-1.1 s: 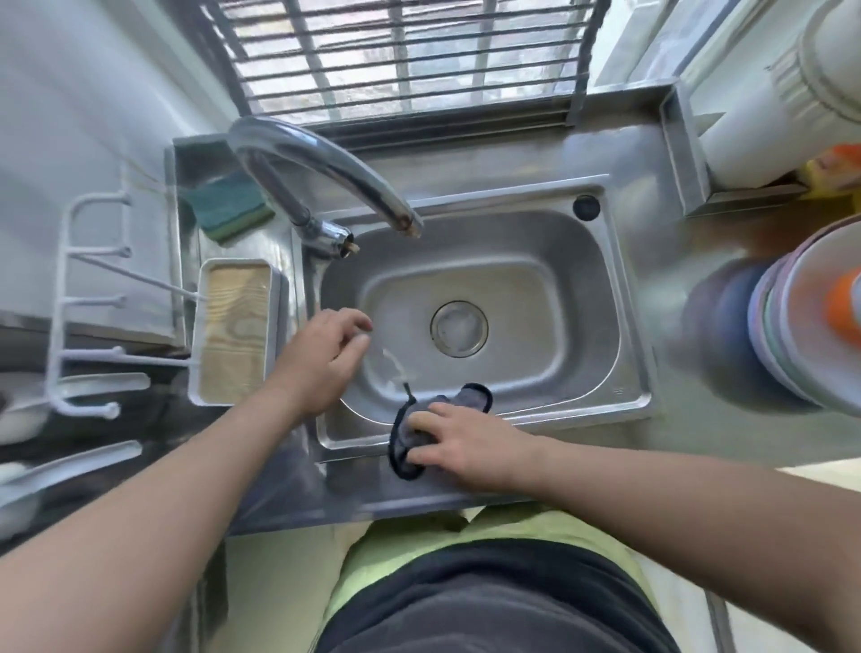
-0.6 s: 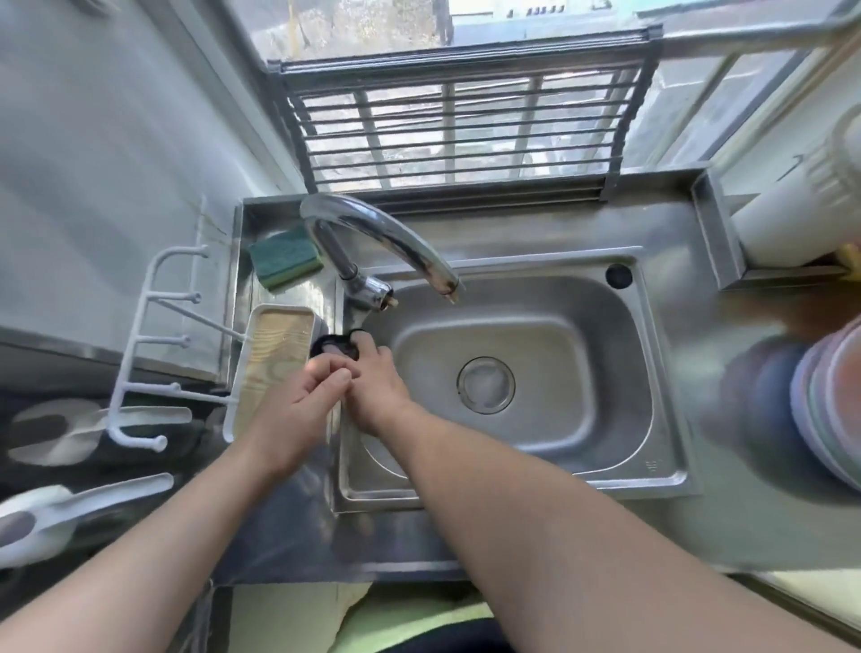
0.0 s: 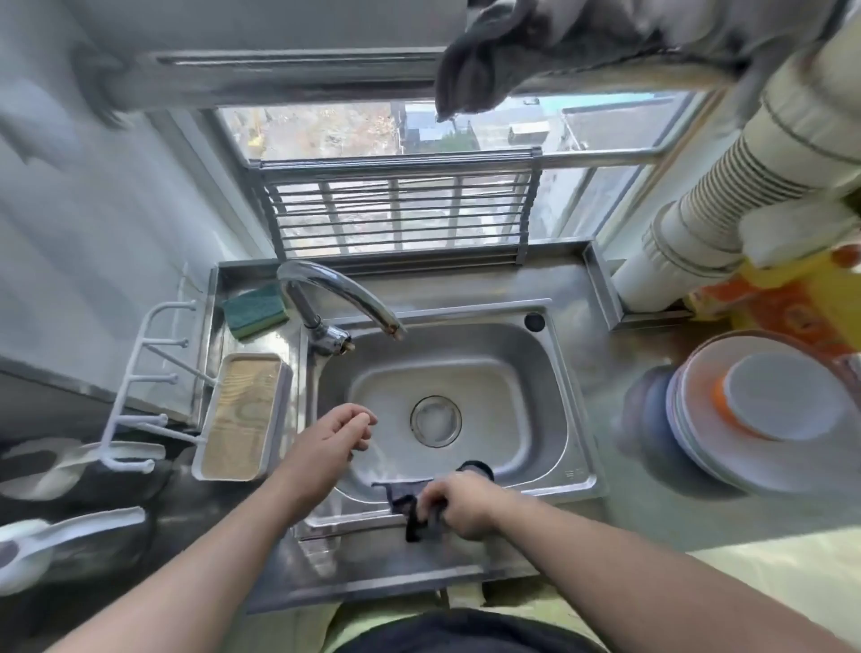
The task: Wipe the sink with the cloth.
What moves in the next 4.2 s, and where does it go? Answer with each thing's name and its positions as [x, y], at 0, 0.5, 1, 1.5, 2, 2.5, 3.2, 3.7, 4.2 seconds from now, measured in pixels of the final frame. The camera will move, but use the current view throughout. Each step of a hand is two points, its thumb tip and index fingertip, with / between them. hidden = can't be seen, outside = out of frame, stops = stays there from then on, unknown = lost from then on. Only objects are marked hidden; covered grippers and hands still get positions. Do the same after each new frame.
reddish-brown and gray cloth: [430, 498] [546, 399] [522, 389] [505, 414] [522, 391] [616, 352] [587, 381] [577, 362] [567, 376]
left hand: [363, 417]/[378, 424] [473, 403]/[470, 381] [494, 344]/[500, 349] [448, 368]/[466, 373] [449, 401]/[460, 361] [504, 300]/[505, 342] [618, 315]/[631, 338] [551, 303]/[556, 307] [515, 339]/[511, 350]
right hand: [451, 513]/[424, 521] [579, 401]/[551, 371] [585, 316]/[502, 363] [567, 373]/[553, 388] [587, 363]/[599, 329] [733, 304]/[691, 315] [575, 304]/[534, 327] [613, 312]/[545, 341] [600, 319]/[549, 343]

